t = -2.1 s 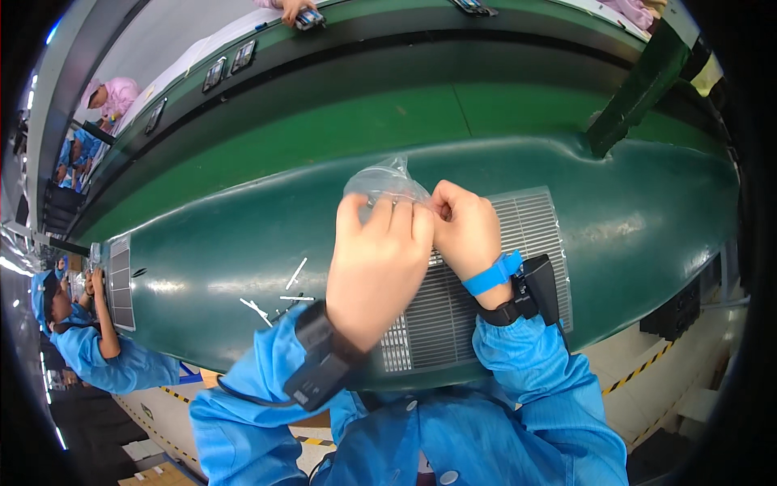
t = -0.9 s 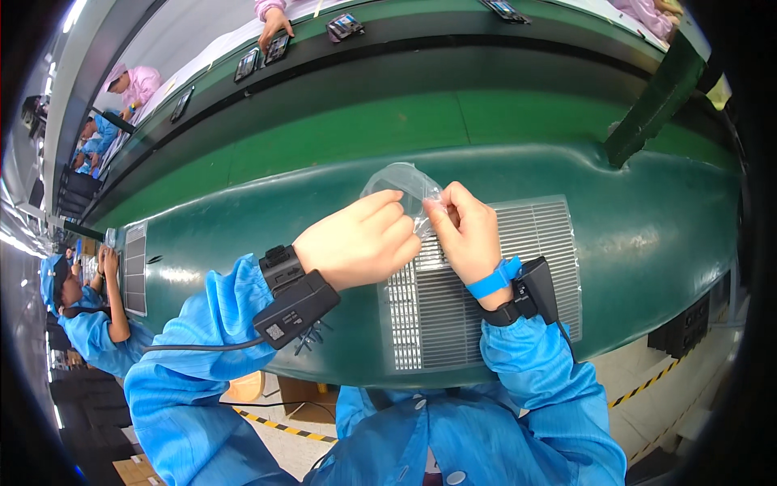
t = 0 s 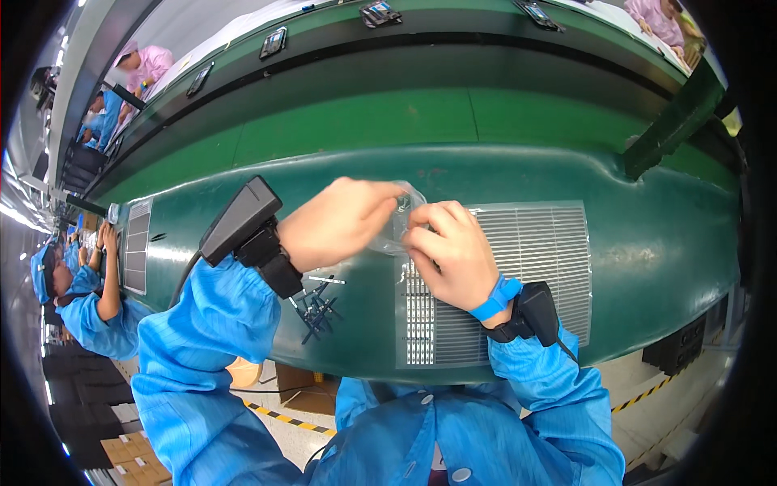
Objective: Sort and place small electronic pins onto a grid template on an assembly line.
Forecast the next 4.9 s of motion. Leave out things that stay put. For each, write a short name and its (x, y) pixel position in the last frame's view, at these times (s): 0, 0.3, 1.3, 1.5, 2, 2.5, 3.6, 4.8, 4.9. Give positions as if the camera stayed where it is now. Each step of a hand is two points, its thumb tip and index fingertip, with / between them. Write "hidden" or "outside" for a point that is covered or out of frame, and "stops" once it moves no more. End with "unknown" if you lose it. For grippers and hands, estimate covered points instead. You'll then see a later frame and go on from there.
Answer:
clear plastic bag: (398, 219) (386, 202) (380, 207) (377, 203) (343, 209) (325, 207) (317, 195) stops
left hand: (384, 219)/(400, 190) (376, 222)/(384, 189) (350, 214)/(357, 216) (353, 214)/(362, 214) (331, 192)/(352, 191) (274, 225)/(301, 212) (315, 248)/(318, 223) (336, 290)/(321, 283) (337, 289)/(324, 286)
right hand: (419, 250)/(411, 242) (422, 247)/(399, 226) (419, 244)/(398, 217) (418, 246)/(397, 216) (413, 253)/(384, 214) (415, 249)/(394, 208) (419, 246)/(408, 206) (428, 252)/(418, 209) (428, 251)/(417, 210)

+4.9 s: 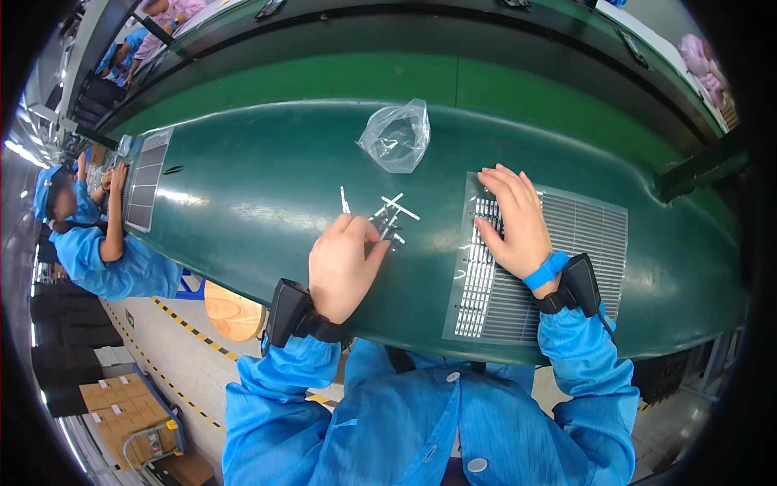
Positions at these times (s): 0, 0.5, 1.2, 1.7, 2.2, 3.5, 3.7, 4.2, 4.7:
thin white electronic strip: hidden (376, 226) (518, 179) (521, 192) (522, 197) (507, 190) (509, 189) (524, 216) (524, 216)
left hand: (382, 245)/(369, 240) (371, 225)/(366, 222) (489, 184)/(478, 171) (496, 219)/(504, 208) (513, 206)/(507, 192) (484, 184)/(477, 162) (487, 189)/(485, 168) (510, 226)/(512, 215) (502, 221)/(507, 213)
right hand: (485, 220)/(484, 176) (496, 215)/(491, 188) (550, 178)/(522, 174) (542, 188)/(542, 201) (533, 195)/(536, 203) (528, 192)/(532, 199) (528, 192)/(531, 198) (531, 208)/(537, 209) (541, 216)/(542, 210)

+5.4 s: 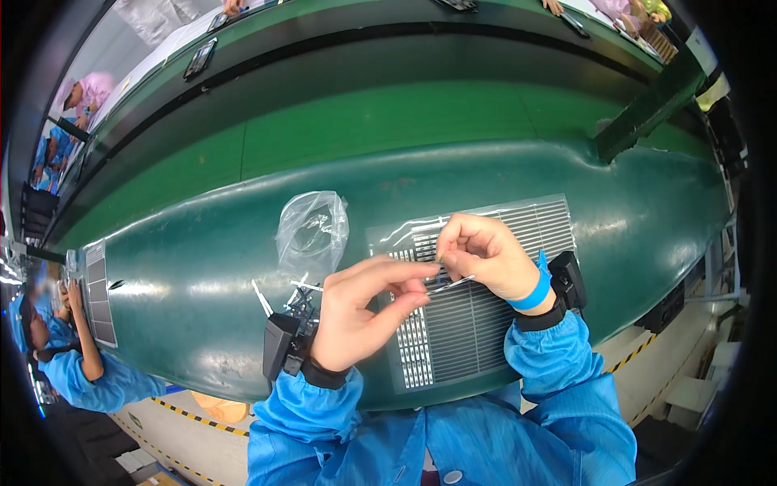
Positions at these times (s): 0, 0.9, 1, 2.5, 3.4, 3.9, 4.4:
thin white electronic strip: (449, 286) (211, 223) (212, 222) (459, 280) (444, 284) stops
small blue backing film: hidden (326, 235) (326, 236) (316, 253) stops
left hand: (417, 295)/(425, 274) (233, 248)/(217, 232) (233, 248)/(218, 228) (394, 307)/(406, 288) (389, 308)/(415, 291) stops
right hand: (441, 261)/(440, 259) (346, 233)/(345, 232) (346, 234)/(344, 233) (484, 274)/(488, 276) (469, 278)/(474, 278) stops

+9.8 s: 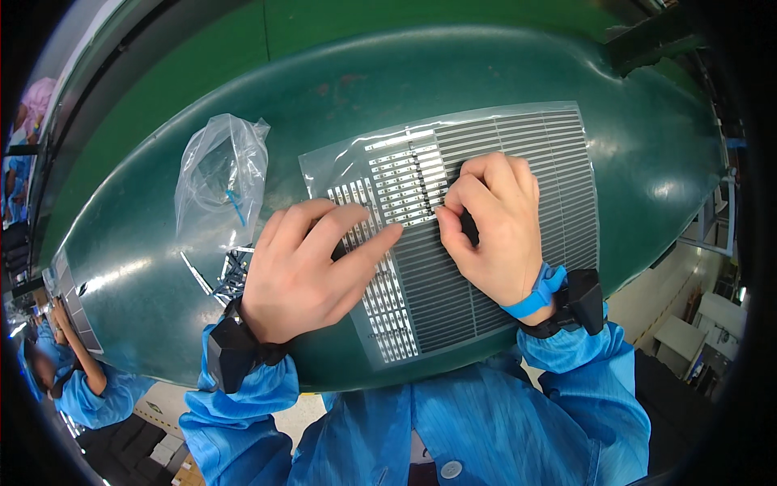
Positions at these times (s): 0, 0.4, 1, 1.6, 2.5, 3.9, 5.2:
thin white electronic strip: (193, 271) (193, 271) (193, 271) (205, 257) (210, 266) (374, 214) (389, 221)
left hand: (350, 270)/(389, 233) (353, 258)/(392, 227) (348, 284)/(357, 253) (201, 257)/(180, 240) (220, 276)/(195, 258) (331, 228)/(295, 232) (346, 225)/(350, 216)
right hand: (451, 213)/(458, 209) (458, 204)/(474, 198) (465, 194)/(478, 160) (473, 182)/(483, 156) (469, 180)/(476, 153) (408, 214)/(404, 201) (426, 211)/(420, 209)

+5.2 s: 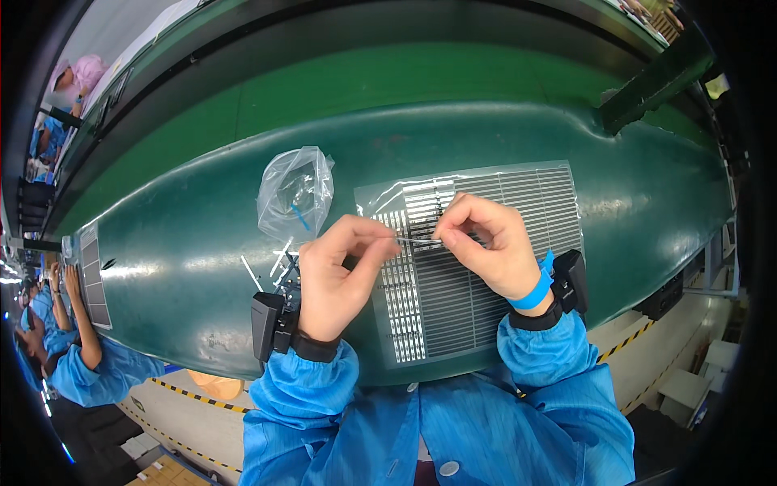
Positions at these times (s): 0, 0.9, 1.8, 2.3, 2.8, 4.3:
thin white electronic strip: (416, 242) (435, 227) hidden hidden hidden hidden
left hand: (384, 242)/(387, 237) (396, 258)/(395, 250) (260, 233)/(265, 206) (280, 249)/(299, 220) (269, 239)/(287, 219) (287, 217)/(301, 187)
right hand: (443, 236)/(439, 234) (452, 226)/(450, 219) (463, 213)/(473, 213) (459, 213)/(469, 213) unknown

